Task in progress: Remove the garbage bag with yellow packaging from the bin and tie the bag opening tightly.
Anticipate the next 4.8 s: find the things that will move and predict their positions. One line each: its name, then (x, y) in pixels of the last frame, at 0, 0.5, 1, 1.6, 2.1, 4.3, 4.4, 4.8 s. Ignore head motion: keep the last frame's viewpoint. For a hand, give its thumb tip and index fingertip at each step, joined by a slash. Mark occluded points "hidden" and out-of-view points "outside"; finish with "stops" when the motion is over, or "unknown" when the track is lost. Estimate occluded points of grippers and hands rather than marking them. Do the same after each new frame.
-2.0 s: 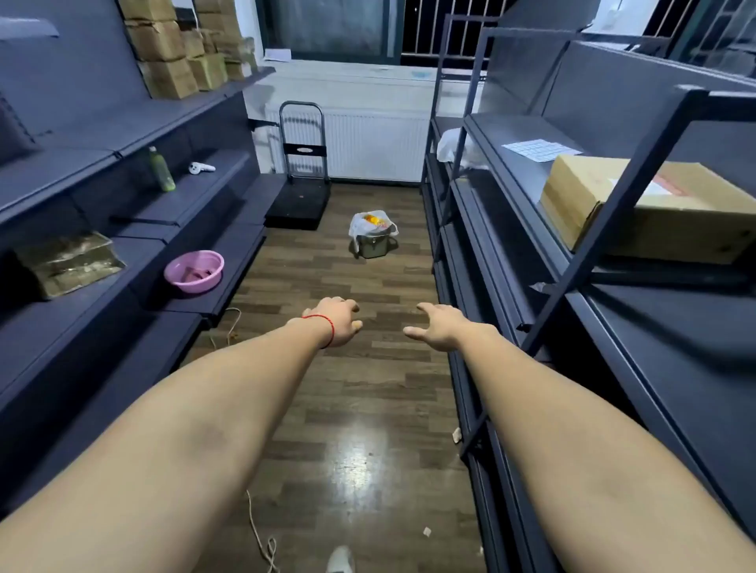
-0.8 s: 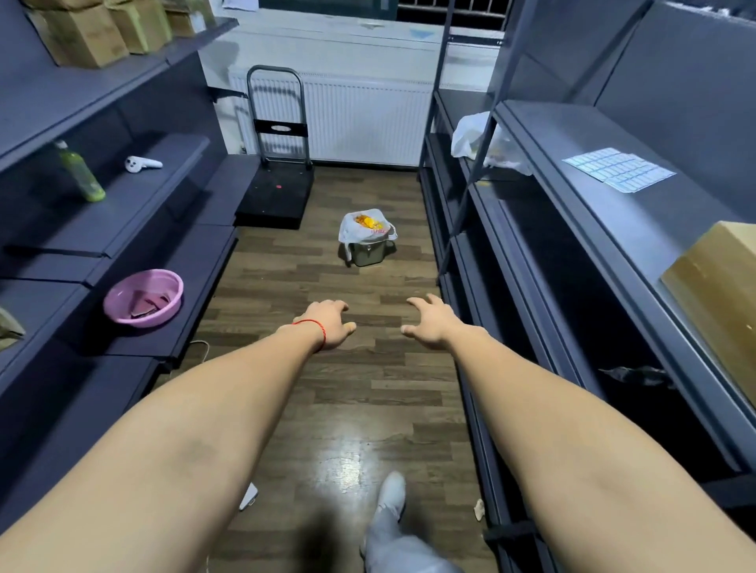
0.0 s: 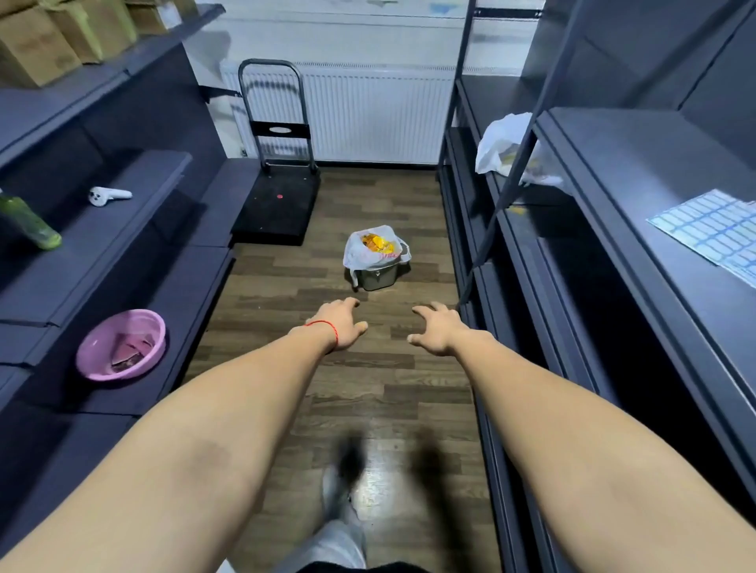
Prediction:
white garbage bag with yellow packaging: (376, 248) (376, 248) (376, 248) (376, 248) (376, 248) (376, 253) (375, 245) (374, 230)
left hand: (365, 323)/(353, 303) (357, 244)/(349, 234) (367, 203)/(360, 194) (378, 171)/(370, 165) (362, 169)/(360, 161) unknown
right hand: (407, 336)/(415, 305) (383, 248)/(395, 229) (395, 203)/(404, 185) (404, 173)/(408, 160) (388, 166)/(394, 151) (402, 247)/(402, 239) (403, 246)/(402, 238) (399, 231)/(399, 222)

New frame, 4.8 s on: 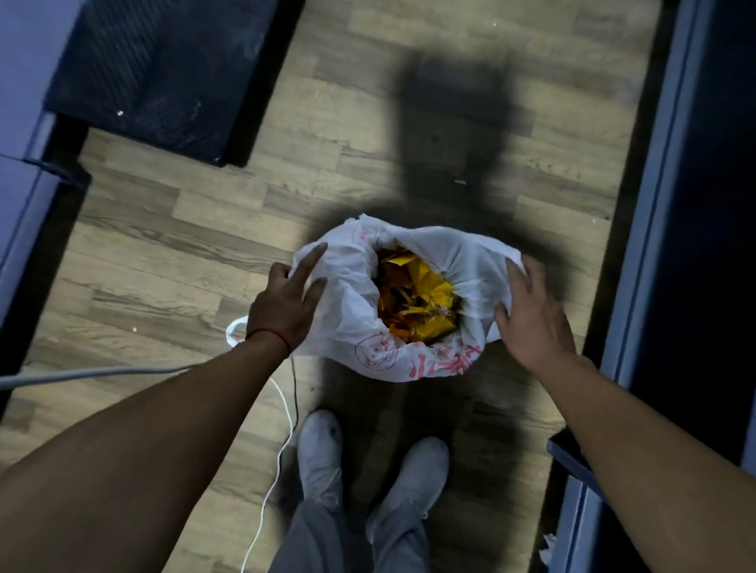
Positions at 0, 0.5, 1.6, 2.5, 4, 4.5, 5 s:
white garbage bag with yellow packaging: (408, 299) (419, 297) (408, 300) (464, 328) (438, 314) (430, 330) (423, 317)
left hand: (324, 278)/(319, 241) (357, 237)/(348, 185) (514, 291)/(486, 217) (439, 353)/(409, 243) (464, 295)/(469, 266) (465, 296)/(472, 302) (419, 292)/(423, 269)
right hand: (497, 302)/(510, 259) (495, 286)/(516, 227) (471, 310)/(457, 274) (472, 301)/(469, 294) (505, 326)/(500, 291) (477, 376)/(449, 338) (441, 252)/(429, 228)

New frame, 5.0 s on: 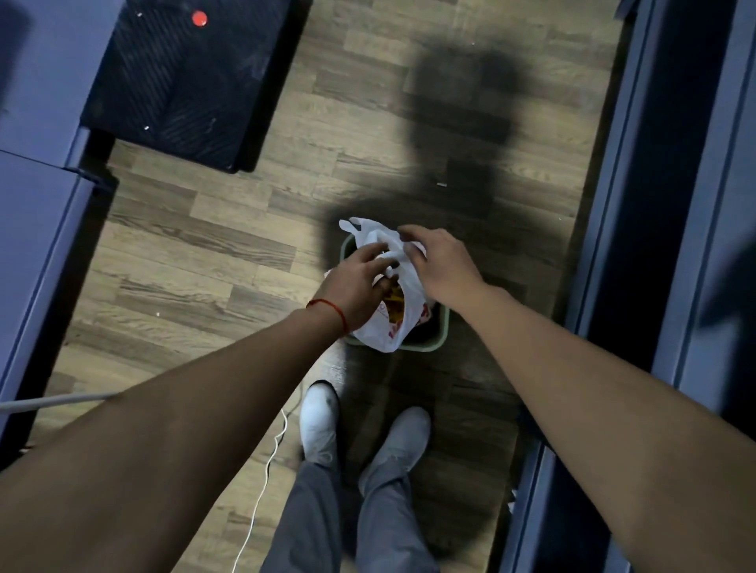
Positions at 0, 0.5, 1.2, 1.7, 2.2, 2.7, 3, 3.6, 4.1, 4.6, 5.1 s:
left hand: (390, 275)/(395, 258) (402, 281)/(406, 268) (391, 279)/(397, 261) (386, 273)/(386, 262) (387, 256)/(384, 255) (377, 244)/(370, 231) (371, 249)/(361, 235) (300, 288)/(300, 286) (316, 283)/(318, 249) (309, 282)/(308, 249) (318, 290)/(319, 287)
right hand: (405, 245)/(398, 226) (408, 249)/(382, 246) (401, 264)/(400, 253) (403, 263)/(407, 251) (403, 259)/(410, 254) (408, 250)/(419, 233) (412, 255)/(436, 224) (496, 305)/(512, 273) (500, 290)/(505, 280) (507, 311)/(522, 277) (503, 330)/(502, 323)

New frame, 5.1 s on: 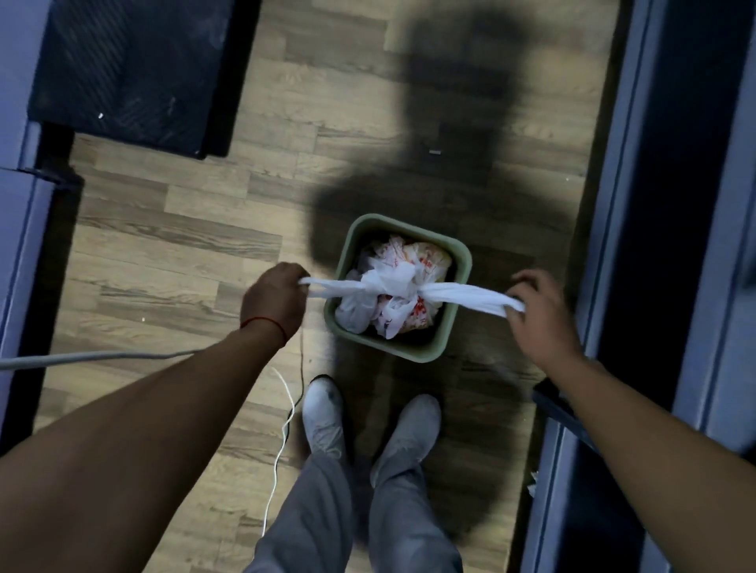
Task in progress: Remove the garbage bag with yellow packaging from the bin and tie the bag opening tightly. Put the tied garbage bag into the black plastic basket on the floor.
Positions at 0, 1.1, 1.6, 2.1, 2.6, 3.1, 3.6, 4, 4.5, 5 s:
white garbage bag with yellow packaging: (393, 286) (398, 290) (395, 287) (399, 290) (407, 295) (391, 297) (366, 330) hidden hidden hidden
left hand: (300, 282)/(302, 278) (398, 324)/(400, 309) (398, 314)/(395, 285) (392, 281)/(398, 270) (392, 281)/(394, 273) (361, 298)/(351, 269) (315, 327)/(297, 281) unknown
right hand: (513, 310)/(511, 302) (413, 316)/(416, 296) (405, 312)/(395, 295) (375, 317)/(388, 255) (380, 326)/(405, 249) (390, 326)/(425, 261) (368, 365)/(446, 237) unknown

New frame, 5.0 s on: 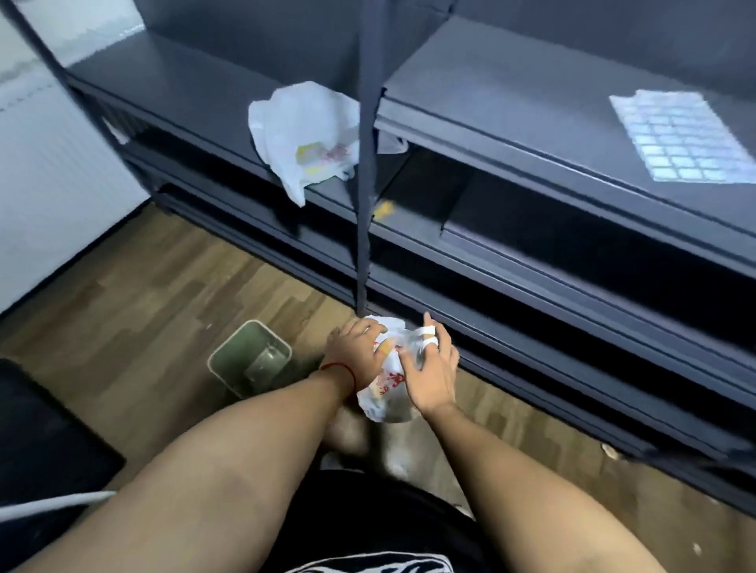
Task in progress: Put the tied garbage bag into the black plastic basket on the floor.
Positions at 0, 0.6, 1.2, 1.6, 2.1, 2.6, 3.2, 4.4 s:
white garbage bag with yellow packaging: (389, 371) (657, 461) outside outside outside outside hidden outside
left hand: (387, 341)/(384, 330) (670, 436)/(655, 418) outside outside outside outside unknown
right hand: (401, 347)/(426, 318) (675, 459)/(718, 440) outside outside outside outside unknown

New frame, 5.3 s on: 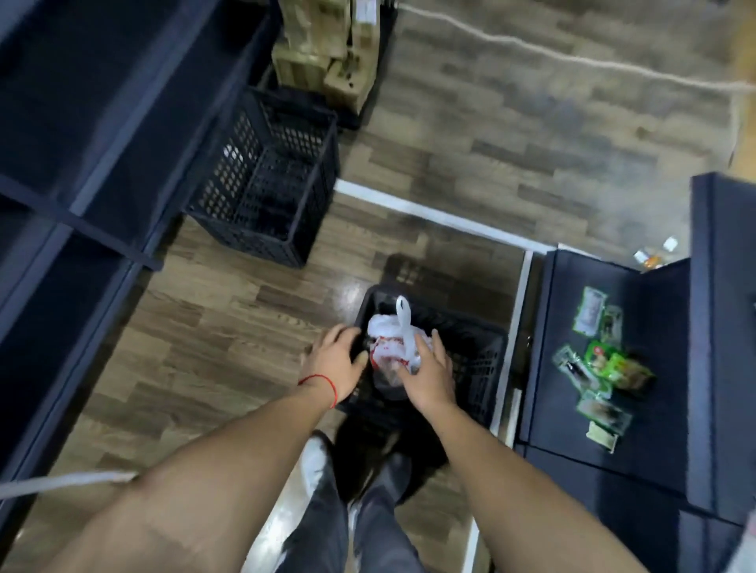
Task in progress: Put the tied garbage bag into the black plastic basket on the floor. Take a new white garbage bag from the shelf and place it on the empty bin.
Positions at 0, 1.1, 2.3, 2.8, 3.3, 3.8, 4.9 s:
left hand: (366, 354)/(358, 334) outside unknown
right hand: (395, 362)/(413, 331) outside unknown

